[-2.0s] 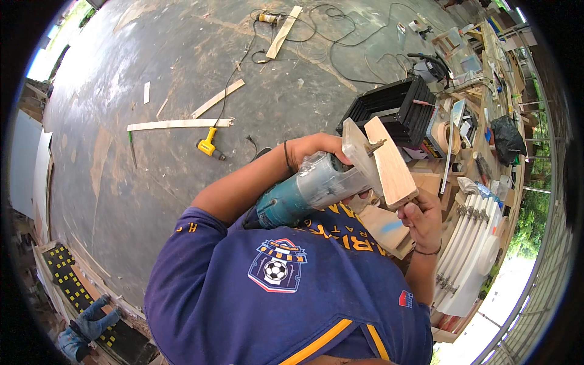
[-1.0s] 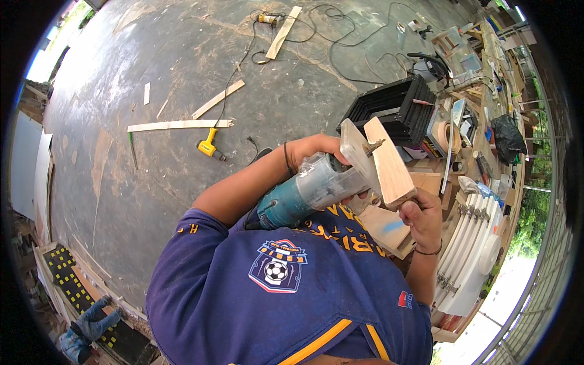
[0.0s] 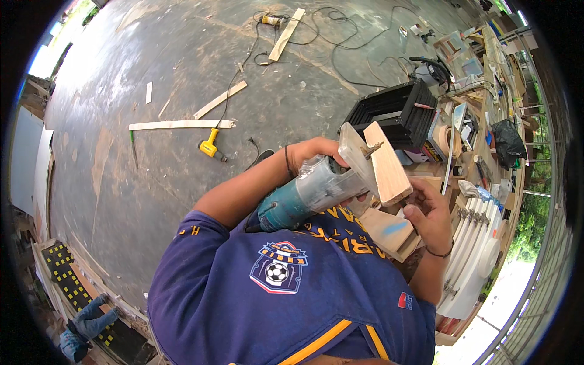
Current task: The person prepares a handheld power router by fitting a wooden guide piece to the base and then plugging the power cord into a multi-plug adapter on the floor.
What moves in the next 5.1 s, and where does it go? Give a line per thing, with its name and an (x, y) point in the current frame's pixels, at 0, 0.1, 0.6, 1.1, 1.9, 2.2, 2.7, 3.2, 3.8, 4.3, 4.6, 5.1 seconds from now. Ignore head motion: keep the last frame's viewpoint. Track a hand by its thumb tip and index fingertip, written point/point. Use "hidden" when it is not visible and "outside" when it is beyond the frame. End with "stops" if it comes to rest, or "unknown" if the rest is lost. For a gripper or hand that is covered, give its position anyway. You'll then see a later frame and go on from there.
wooden guide fence with metal bracket: (387, 164) (387, 163) (390, 161) (399, 176) (389, 173) (389, 172) (389, 171) (391, 168) (408, 155) (405, 146) (407, 144) (402, 162)
left hand: (334, 160)/(361, 168) (334, 160)/(360, 167) (339, 156)/(363, 169) (341, 184)/(361, 173) (341, 168)/(367, 168) (343, 166)/(367, 166) (341, 167)/(366, 168) (340, 164)/(366, 162) (352, 161)/(371, 169) (352, 154)/(372, 170) (350, 156)/(370, 169) (341, 165)/(363, 173)
right hand: (404, 206)/(406, 184) (405, 211)/(403, 193) (408, 206)/(405, 205) (408, 213)/(409, 209) (406, 213)/(405, 207) (407, 213)/(406, 208) (407, 212)/(407, 211) (409, 210)/(409, 211) (416, 204)/(407, 195) (413, 198)/(403, 191) (414, 197)/(404, 190) (413, 210)/(411, 213)

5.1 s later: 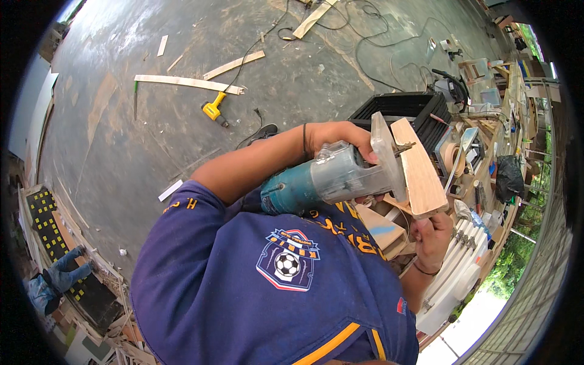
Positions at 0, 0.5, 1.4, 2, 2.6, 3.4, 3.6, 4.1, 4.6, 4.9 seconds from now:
wooden guide fence with metal bracket: (419, 168) (415, 171) (417, 168) (415, 170) (409, 171) (409, 170) (408, 169) (407, 166) (407, 171) (405, 172)
left hand: (362, 155)/(380, 169) (355, 160)/(375, 161) (371, 156)/(389, 161) (365, 163)/(387, 164) (359, 157)/(380, 163) (362, 159)/(384, 165) (361, 158)/(384, 163) (363, 156)/(386, 164) (359, 154)/(383, 164) (355, 154)/(380, 164)
right hand: (420, 218)/(415, 220) (420, 218)/(416, 219) (421, 213)/(415, 209) (428, 212)/(431, 192) (418, 203)/(421, 186) (419, 205)/(424, 205) (420, 203)/(425, 206) (415, 216)/(416, 204) (416, 215)/(415, 206) (415, 216)/(414, 209)

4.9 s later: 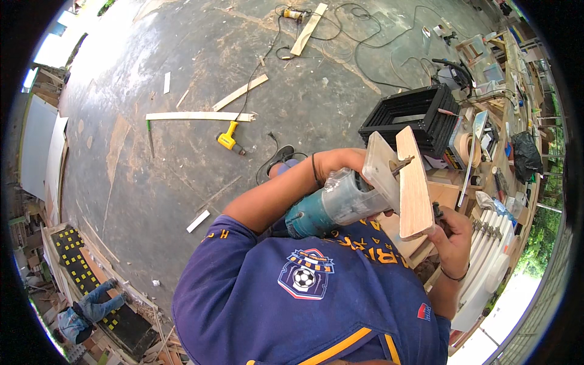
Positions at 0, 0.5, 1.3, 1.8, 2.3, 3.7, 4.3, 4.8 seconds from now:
right hand: (427, 227)/(428, 219) (427, 227)/(428, 219) (444, 224)/(435, 207) (435, 216)/(439, 205) (431, 216)/(440, 209) (426, 229)/(426, 208) (424, 230)/(425, 214) (434, 215)/(435, 198)

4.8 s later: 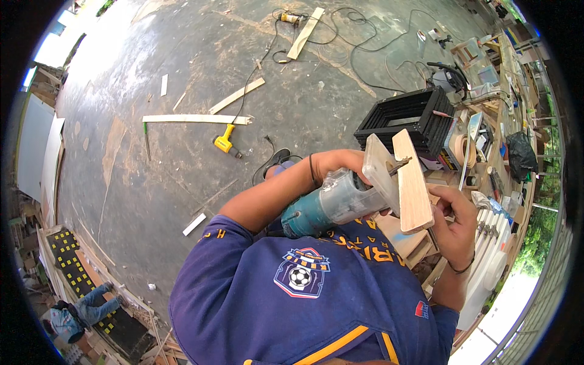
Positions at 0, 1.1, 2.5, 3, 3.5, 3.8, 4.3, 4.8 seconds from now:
teal trim router with clear base: (334, 201) (334, 198) (336, 208) (338, 214) (336, 204) (339, 179) (345, 164) (374, 133)
wooden guide fence with metal bracket: (412, 182) (411, 175) (398, 179) (396, 183) (393, 173) (385, 142) (386, 110) (381, 47)
left hand: (362, 179)/(391, 181) (363, 177)/(388, 175) (378, 197)/(388, 181) (381, 206)/(391, 187) (375, 191)/(384, 178) (365, 154)/(379, 157) (366, 124)/(387, 125) (364, 79)/(402, 81)
right hand: (431, 211)/(432, 194) (429, 207)/(430, 196) (401, 182)/(395, 185) (398, 183)/(395, 188) (400, 178)/(393, 182) (404, 156)/(402, 169) (416, 126)/(419, 142) (433, 113)/(419, 118)

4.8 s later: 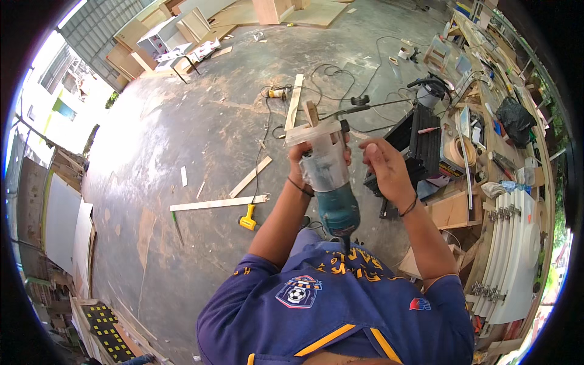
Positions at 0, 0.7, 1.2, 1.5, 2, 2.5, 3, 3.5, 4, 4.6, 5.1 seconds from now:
teal trim router with clear base: (330, 181) (351, 193) (348, 195) (350, 197) (350, 198) (350, 199) (352, 197) (357, 198) (361, 202) (367, 206) (366, 204)
wooden guide fence with metal bracket: (312, 114) (347, 125) (339, 129) (345, 133) (342, 135) (337, 131) (338, 127) (355, 131) (372, 134) (390, 143) (387, 142)
left hand: (305, 145)/(341, 131) (335, 151)/(364, 150) (325, 153)/(359, 149) (327, 171)/(363, 158) (330, 177)/(365, 164) (326, 169)/(365, 162) (328, 167)/(365, 158) (339, 172)/(370, 157) (351, 177)/(381, 160) (362, 184)/(391, 166) (358, 180)/(390, 165)
right hand: (370, 143)/(366, 152) (374, 137)/(366, 149) (369, 143)/(365, 153) (380, 140)/(367, 153) (375, 143)/(368, 161) (372, 149)/(371, 158) (375, 149)/(372, 151) (383, 147)/(374, 149) (409, 155)/(412, 140) (403, 164)/(390, 146) (401, 160)/(385, 144)

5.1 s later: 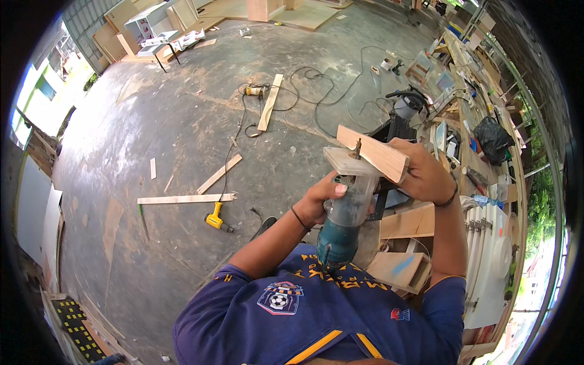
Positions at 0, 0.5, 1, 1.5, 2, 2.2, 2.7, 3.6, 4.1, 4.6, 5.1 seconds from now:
teal trim router with clear base: (345, 214) (341, 213) (337, 214) stops
wooden guide fence with metal bracket: (373, 153) (365, 151) (360, 153) (347, 149) (358, 146) (355, 146) (354, 147) (351, 150) (347, 150) (343, 156) (351, 151)
left hand: (340, 189)/(371, 175) (334, 186)/(367, 174) (329, 189)/(364, 176) (320, 186)/(360, 176) (326, 184)/(363, 175) (325, 184)/(362, 176) (325, 185)/(361, 175) (326, 187)/(359, 173) (322, 187)/(352, 175) (317, 192)/(356, 184) (327, 189)/(356, 179)
right hand: (386, 173)/(370, 154) (391, 164)/(372, 151) (400, 177)/(400, 167) (380, 172)/(370, 176) (381, 165)/(369, 170) (381, 165)/(373, 175) (380, 166)/(371, 176) (379, 162)/(368, 172) (371, 165)/(361, 176) (372, 172)/(356, 182) (375, 166)/(361, 177)

